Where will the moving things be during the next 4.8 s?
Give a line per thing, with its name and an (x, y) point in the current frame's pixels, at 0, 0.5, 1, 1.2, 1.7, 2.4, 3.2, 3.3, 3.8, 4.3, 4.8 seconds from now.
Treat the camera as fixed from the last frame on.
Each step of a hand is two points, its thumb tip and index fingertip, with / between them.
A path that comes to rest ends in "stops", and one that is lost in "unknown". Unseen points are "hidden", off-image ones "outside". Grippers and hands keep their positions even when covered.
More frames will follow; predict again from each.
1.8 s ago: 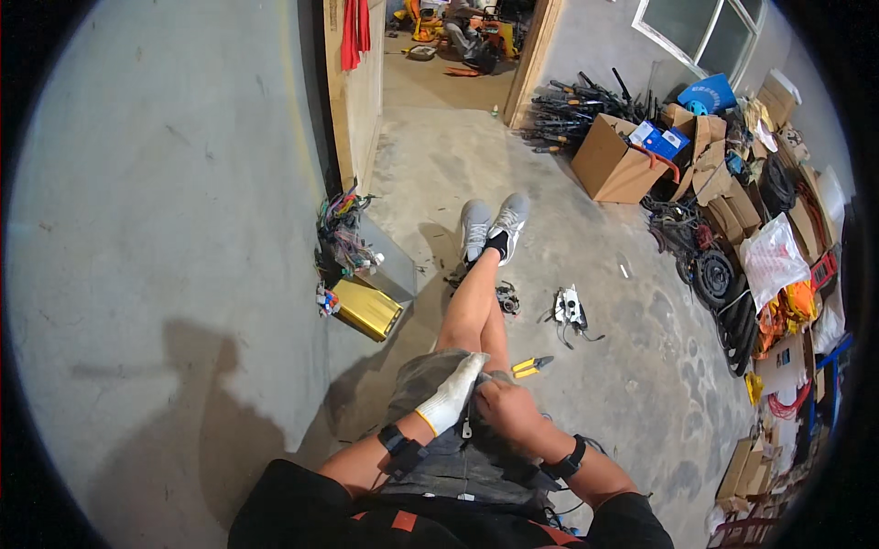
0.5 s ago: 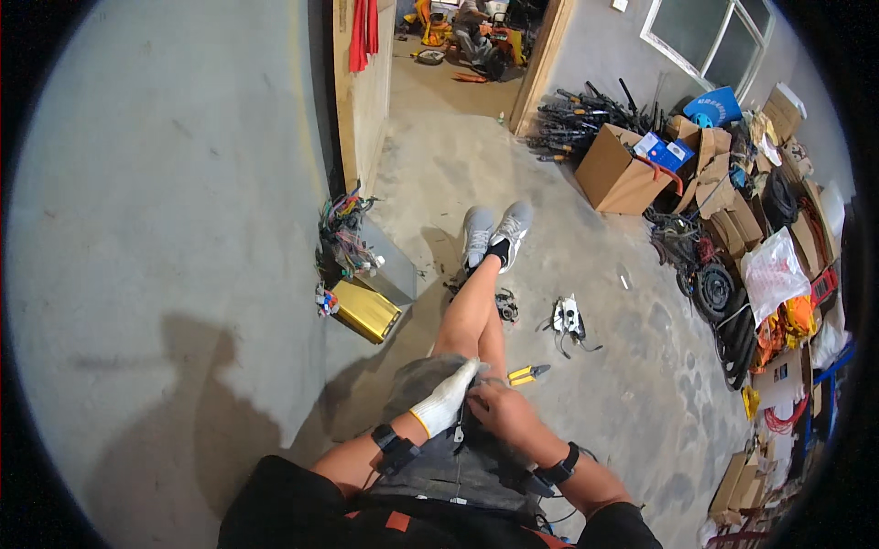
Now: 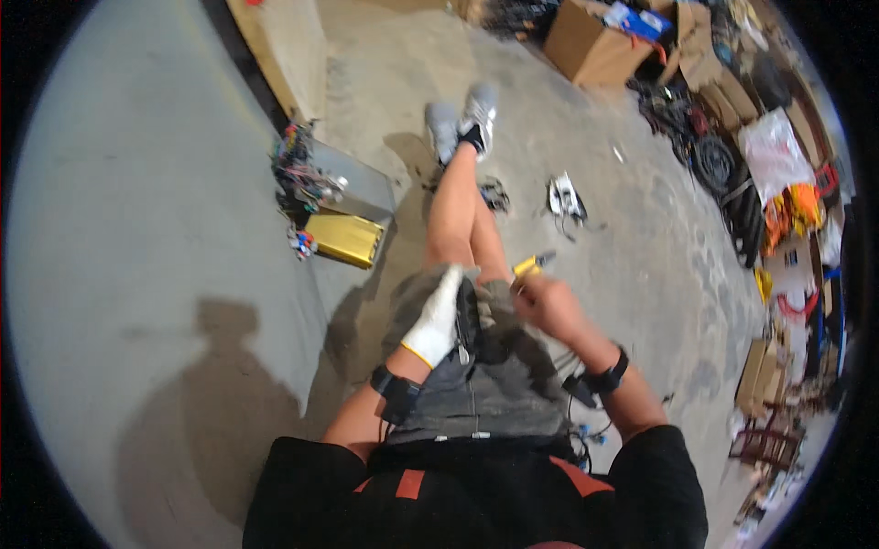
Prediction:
black oval plastic device with cable: (467, 316) (459, 317) (447, 309) (452, 313) (475, 312) (475, 303) stops
screwdriver with black and red handle: hidden (543, 328) (543, 328) (543, 328) (614, 279) (537, 329) (530, 324) (532, 326) (534, 313) (527, 324) (522, 324)
left hand: (452, 266)/(477, 278) (440, 267)/(471, 271) (422, 265)/(461, 263) (427, 263)/(466, 264) (460, 269)/(486, 275) (462, 263)/(481, 262) (459, 264)/(479, 262) (459, 265)/(480, 261) (460, 262)/(479, 260) (463, 268)/(479, 269) (465, 269)/(481, 271)
right hand: (516, 300)/(517, 289) (537, 326)/(538, 327) (527, 311)/(527, 312) (538, 310)/(540, 311) (634, 264)/(647, 246) (568, 308)/(590, 277) (571, 306)/(589, 280) (574, 306)/(592, 281) (559, 297)/(576, 274) (542, 302)/(573, 291) (542, 318)/(558, 280)

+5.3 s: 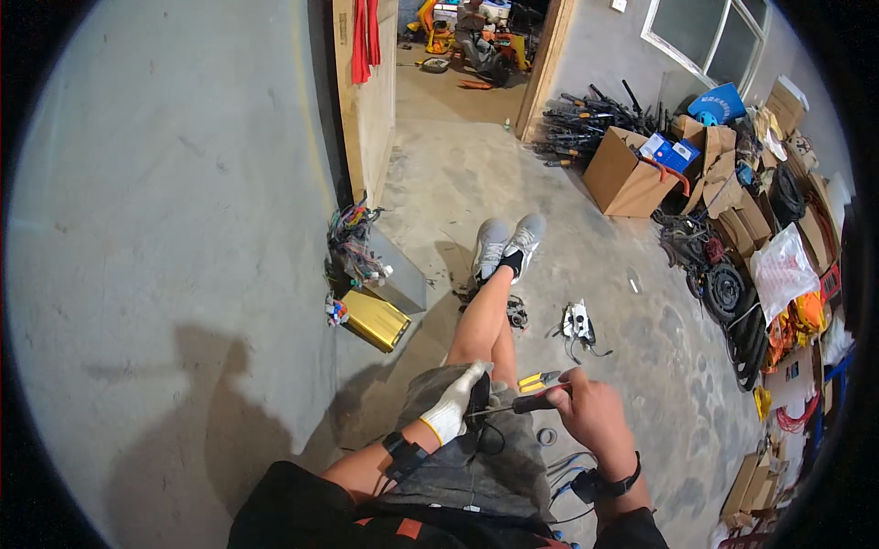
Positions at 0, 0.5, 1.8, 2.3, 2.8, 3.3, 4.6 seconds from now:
right hand: (542, 403)/(563, 376) (548, 408)/(556, 384) (532, 417)/(537, 378) (537, 416)/(540, 378) (546, 413)/(552, 377) (544, 411)/(553, 376) (538, 421)/(551, 381)

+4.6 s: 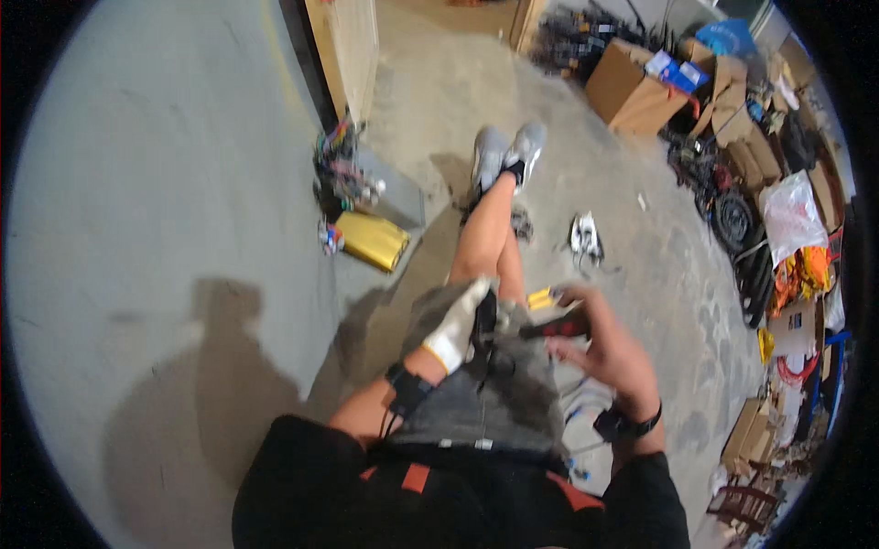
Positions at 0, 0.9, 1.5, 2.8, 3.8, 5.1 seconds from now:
right hand: (553, 346)/(566, 301) (561, 346)/(571, 305) (564, 335)/(576, 307) (493, 352)/(483, 338) (492, 350)/(491, 339) (501, 349)/(500, 342)

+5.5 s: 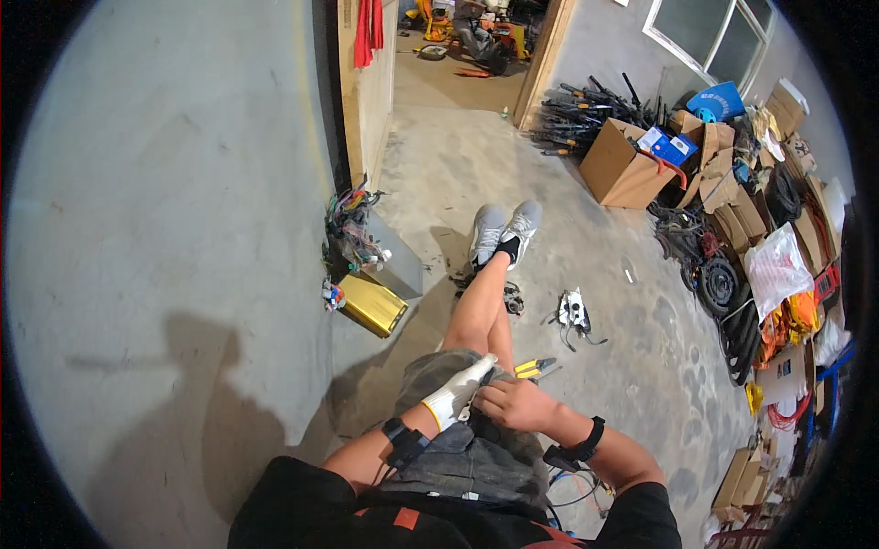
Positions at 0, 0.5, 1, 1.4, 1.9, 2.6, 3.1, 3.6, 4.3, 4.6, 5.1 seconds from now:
black oval plastic device with cable: (479, 388) (481, 392) (482, 389) (484, 389) (484, 393) (461, 383) (445, 374) (448, 374) (478, 377) stops
screwdriver with black and red handle: hidden hidden hidden hidden hidden (555, 395) (555, 395) (555, 395) (597, 382) (537, 391) (533, 391)
left hand: (490, 361)/(495, 374) (488, 361)/(497, 374) (482, 353)/(493, 369) (487, 356)/(499, 374) (490, 360)/(499, 375) (459, 339)/(483, 352) (429, 335)/(465, 338) (433, 333)/(469, 337) (476, 346)/(494, 347) (474, 342)/(495, 346) (476, 345)/(498, 354)
right hand: (492, 412)/(481, 402) (491, 407)/(485, 396) (486, 408)/(494, 402) (486, 407)/(493, 400) (494, 414)/(494, 405) (553, 385)/(555, 386) (522, 409)/(524, 409) (527, 403)/(530, 406) (627, 359)/(643, 340) (565, 378)/(586, 355) (552, 377)/(574, 356)

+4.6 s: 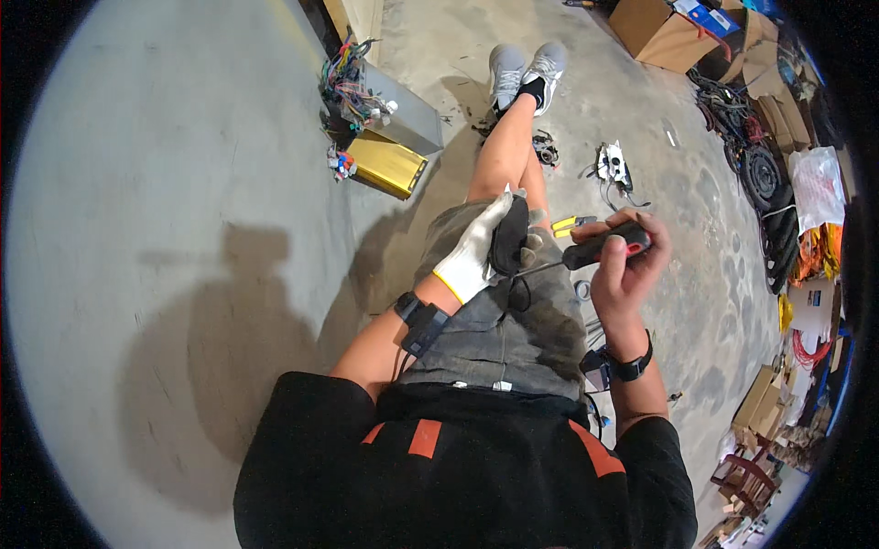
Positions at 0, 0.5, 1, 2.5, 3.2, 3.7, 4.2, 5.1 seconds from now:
screwdriver with black and red handle: (580, 255) (574, 255) (577, 246) (568, 254) (555, 257) (547, 253) (556, 260) (554, 274)
right hand: (613, 240)/(639, 212) (597, 237)/(624, 212) (597, 214)/(619, 200) (582, 238)/(617, 224) (568, 250)/(600, 236) (566, 251)/(583, 230) (594, 283)/(584, 253) (572, 288)/(581, 233)

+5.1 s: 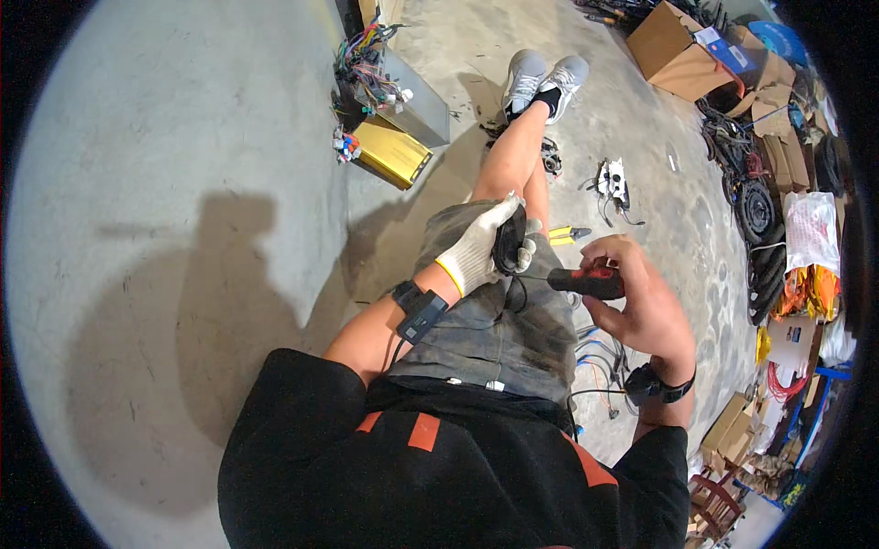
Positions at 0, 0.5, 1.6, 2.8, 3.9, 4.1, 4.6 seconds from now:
left hand: (511, 199)/(523, 215) (511, 198)/(525, 214) (511, 197)/(525, 214) (511, 197)/(523, 214) (501, 194)/(515, 198) stops
right hand: (578, 295)/(592, 244) (575, 282)/(591, 244) (586, 277)/(599, 237) (597, 274)/(607, 234) (514, 271)/(528, 271) (512, 269)/(525, 271) (516, 273)/(520, 272)

